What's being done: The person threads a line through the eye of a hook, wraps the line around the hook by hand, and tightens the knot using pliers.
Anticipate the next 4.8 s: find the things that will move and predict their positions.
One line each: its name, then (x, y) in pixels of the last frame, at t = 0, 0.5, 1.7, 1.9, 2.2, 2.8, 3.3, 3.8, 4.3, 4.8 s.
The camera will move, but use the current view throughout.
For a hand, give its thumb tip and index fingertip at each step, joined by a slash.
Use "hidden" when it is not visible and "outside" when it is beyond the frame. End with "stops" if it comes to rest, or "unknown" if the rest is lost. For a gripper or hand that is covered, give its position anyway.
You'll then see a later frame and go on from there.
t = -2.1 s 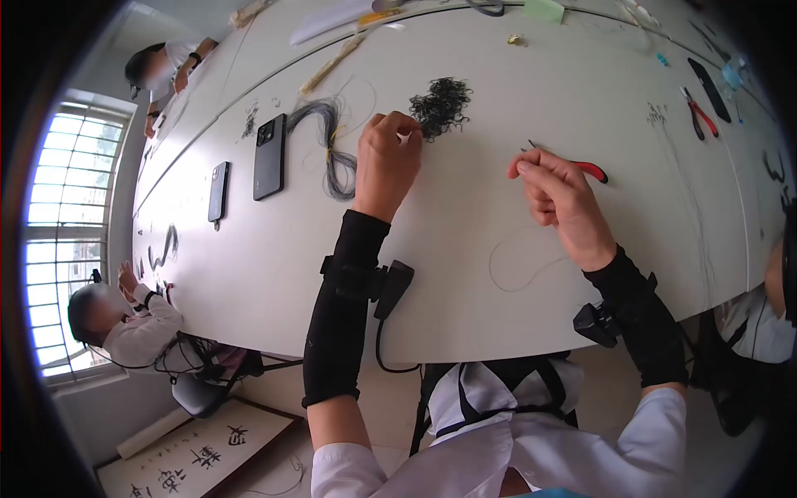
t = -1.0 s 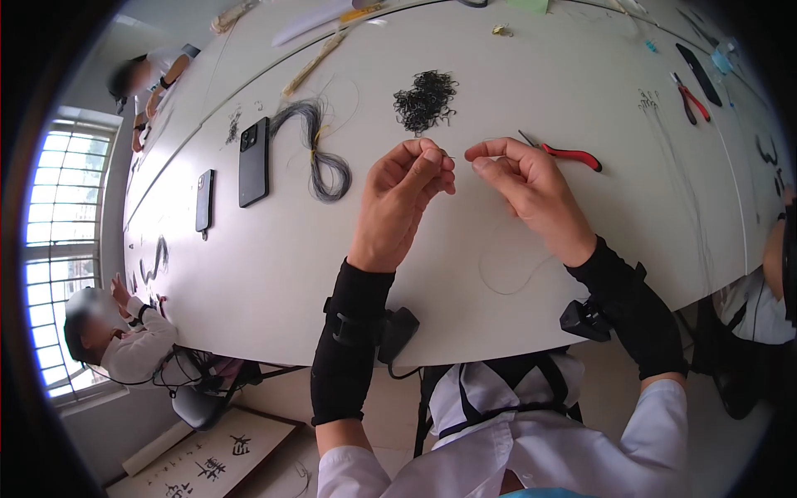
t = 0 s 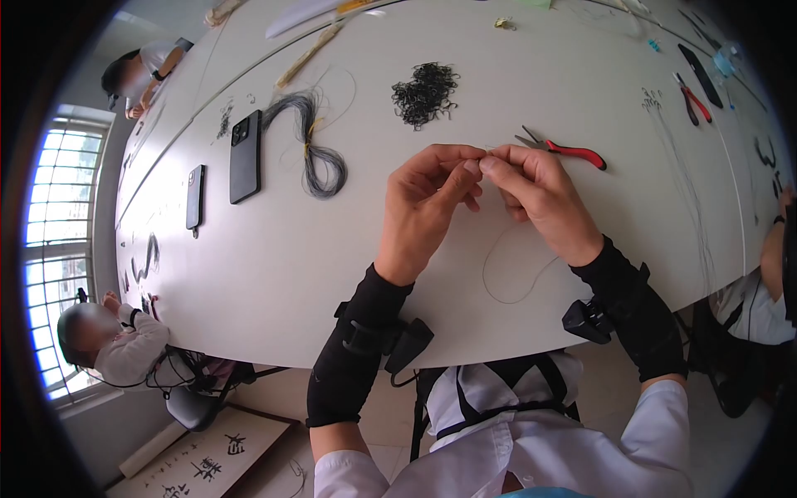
left hand: (474, 165)/(481, 156) (474, 164)/(476, 164) (474, 176)/(473, 177) (461, 161)/(472, 165) (465, 164)/(478, 167) (471, 165)/(480, 170) (470, 158)/(477, 174) (482, 169)/(482, 182) (486, 174)/(483, 186) (488, 177)/(484, 186)
right hand: (488, 160)/(479, 179) (493, 154)/(487, 187) (491, 162)/(492, 171) (496, 154)/(492, 166) (490, 164)/(491, 174) (491, 169)/(495, 179) (485, 185)/(488, 193) (503, 165)/(497, 150) (499, 169)/(497, 166) (499, 165)/(492, 167)

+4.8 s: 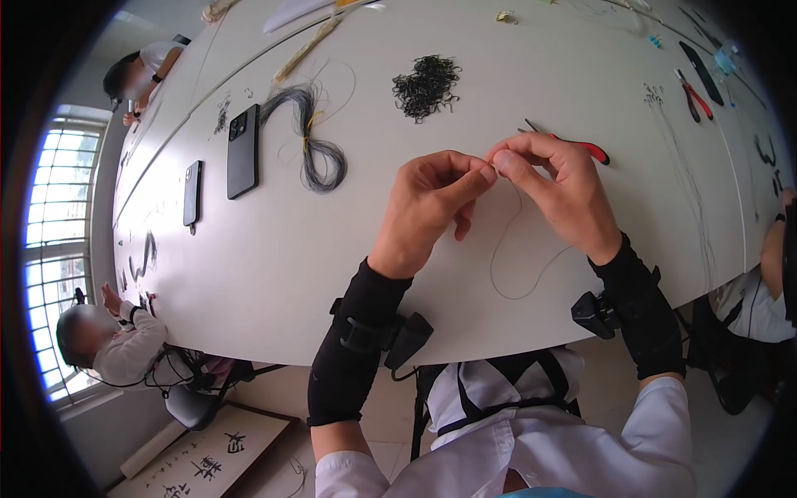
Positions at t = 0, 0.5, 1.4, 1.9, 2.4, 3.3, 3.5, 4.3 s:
small black fishing hook: (492, 167) (491, 166) (482, 155) (477, 149) (369, 227) (465, 194) (490, 155) (497, 176)
single strand of gray fishing line: (501, 294) (503, 293) (503, 293) (505, 294) (476, 195) (462, 273) (468, 274) (469, 286)
red and black long-nose pliers: (583, 148) (583, 148) (583, 148) (583, 148) (561, 155) (568, 135) stops
left hand: (492, 169)/(487, 179) (488, 170)/(487, 181) (477, 159)/(480, 174) (470, 156)/(475, 168) (359, 225)/(362, 223) (454, 194)/(449, 189) (483, 164)/(480, 161) (490, 183)/(486, 177)
right hand: (504, 157)/(496, 159) (501, 157)/(489, 158) (501, 155)/(496, 156) (485, 187)/(491, 193) (639, 113)/(614, 91) (543, 154)/(522, 147) (537, 149)/(515, 141) (508, 177)/(501, 182)

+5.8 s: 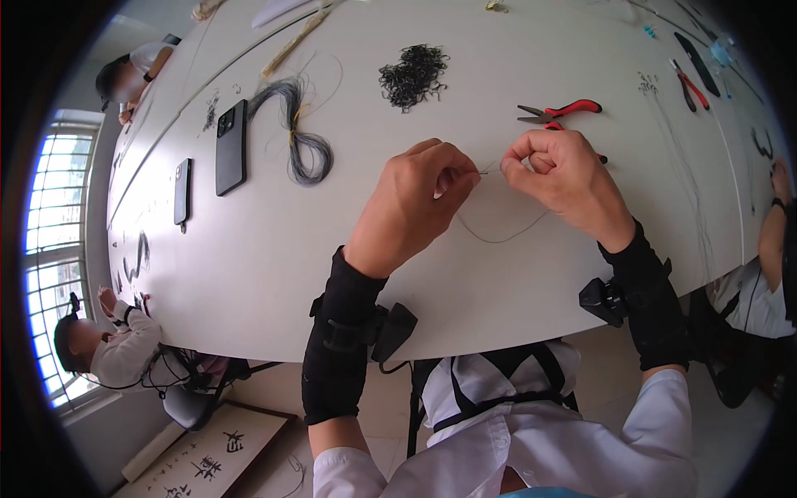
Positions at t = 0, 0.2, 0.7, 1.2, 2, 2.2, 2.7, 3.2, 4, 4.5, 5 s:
single strand of gray fishing line: (496, 242) (496, 241) (494, 263) (493, 264) (494, 266) (495, 267) (496, 268) (492, 262) (494, 262) (496, 265) (496, 257)
right hand: (511, 168)/(517, 175) (511, 170)/(520, 176) (497, 169)/(498, 174) (499, 171)/(505, 178) (495, 174)/(496, 179) (497, 173)/(495, 181) (500, 167)/(497, 180) (494, 156)/(492, 161) (493, 166)/(492, 172) (497, 167)/(495, 176) (497, 169)/(496, 179)

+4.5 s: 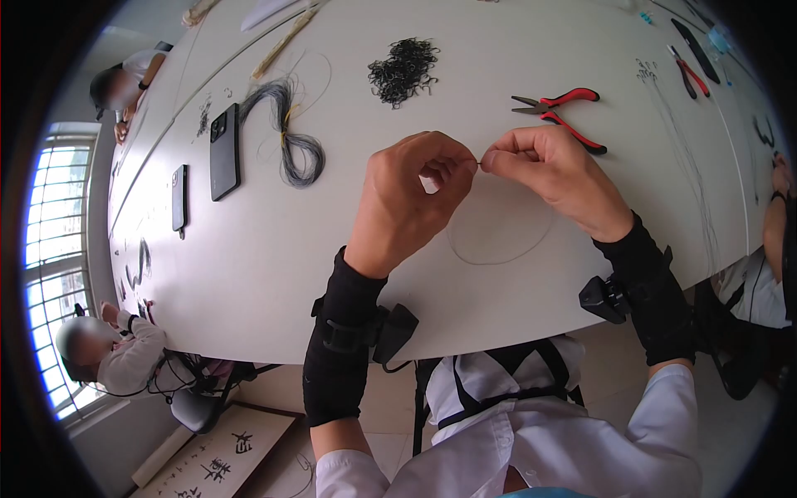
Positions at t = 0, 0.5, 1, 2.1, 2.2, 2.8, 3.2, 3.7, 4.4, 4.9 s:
small black fishing hook: (478, 163) (481, 165) (478, 163) (487, 167) (488, 165) (473, 138) (463, 128) (488, 148) (484, 147) (480, 152)
single strand of gray fishing line: (493, 263) (493, 255) (489, 253) (488, 244) (487, 246) (483, 257) (485, 253) (500, 243) (502, 251) (506, 248)
left hand: (466, 169)/(465, 161) (469, 171)/(472, 160) (466, 171)/(466, 165) (471, 175)/(473, 166) (471, 176)/(474, 164) (467, 147)/(463, 142) (454, 138)/(451, 132) (476, 155)/(473, 148) (475, 155)/(472, 154) (471, 161)/(466, 150)
right hand: (491, 161)/(490, 171) (491, 163)/(491, 174) (496, 152)/(495, 165) (494, 149)/(498, 154) (494, 150)/(497, 155) (491, 142)/(487, 151) (483, 164)/(489, 153) (505, 142)/(510, 140) (502, 134)/(504, 138) (500, 150)/(505, 143)

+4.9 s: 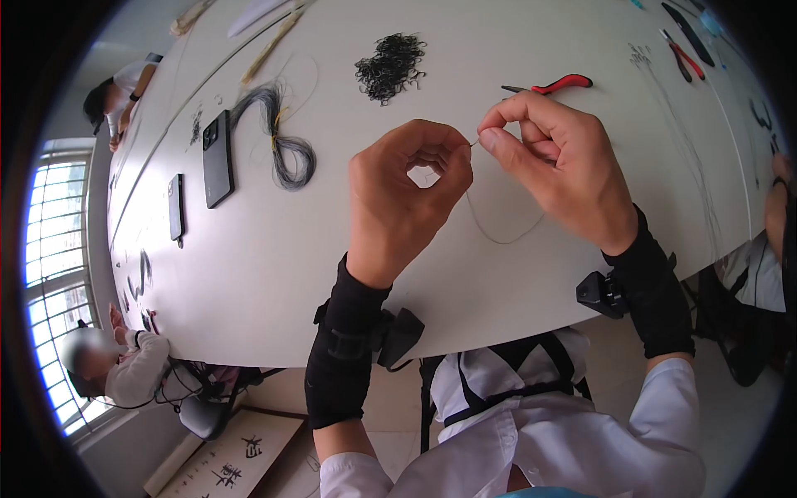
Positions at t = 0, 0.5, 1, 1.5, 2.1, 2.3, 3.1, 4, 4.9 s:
small black fishing hook: (472, 144) (480, 151) (468, 128) (456, 114) (477, 131) (487, 137) (473, 126) (492, 141) (474, 132)
single strand of gray fishing line: (503, 243) (506, 264) (508, 273) (508, 262) (518, 246) (522, 245) (529, 260) (533, 237) (528, 231)
left hand: (463, 155)/(457, 143) (471, 162)/(466, 152) (456, 137)/(455, 133) (447, 128)/(442, 120) (464, 141)/(460, 132) (466, 149)/(465, 134) (464, 134)/(460, 132) (479, 147)/(475, 142) (463, 139)/(460, 133)
right hand: (492, 142)/(497, 134) (496, 139)/(486, 148) (493, 125)/(484, 133) (482, 148)/(483, 138) (493, 130)/(500, 126) (497, 114)/(499, 114) (480, 134)/(473, 141) (497, 116)/(501, 118) (490, 139)/(497, 134)

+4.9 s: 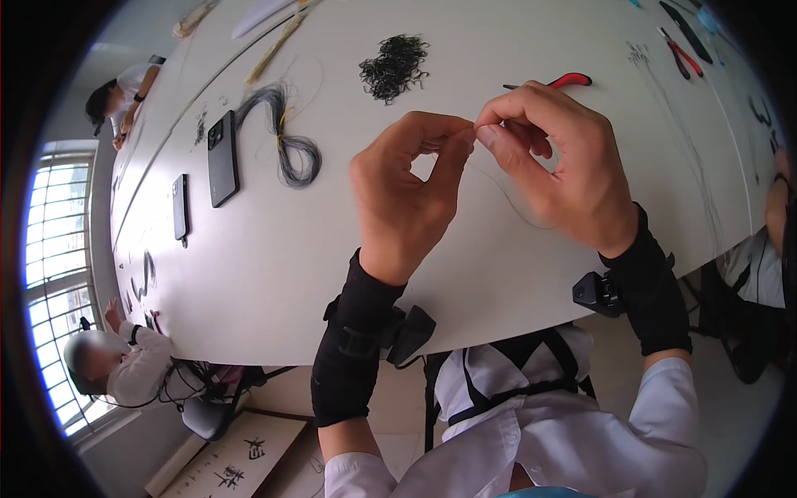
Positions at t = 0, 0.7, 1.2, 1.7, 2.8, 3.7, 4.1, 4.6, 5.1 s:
small black fishing hook: (474, 128) (465, 116) (495, 140) (472, 119) (467, 118) (482, 131) (467, 121) (476, 123) (473, 130)
single strand of gray fishing line: (528, 223) (531, 221) (536, 214) (533, 207) (527, 199) (535, 203) (505, 171) (495, 181) (494, 185)
left hand: (464, 135)/(461, 130) (460, 126)/(454, 125) (483, 147)/(477, 143) (464, 130)/(457, 129) (459, 131)/(454, 130) (469, 143)/(465, 134) (460, 133)/(454, 124) (465, 136)/(461, 125) (463, 139)/(456, 126)
right hand: (489, 134)/(496, 129) (482, 141)/(481, 140) (498, 122)/(503, 122) (485, 135)/(482, 136) (479, 135)/(473, 139) (491, 132)/(484, 144) (487, 126)/(471, 106) (489, 128)/(484, 140) (487, 126)/(487, 134)

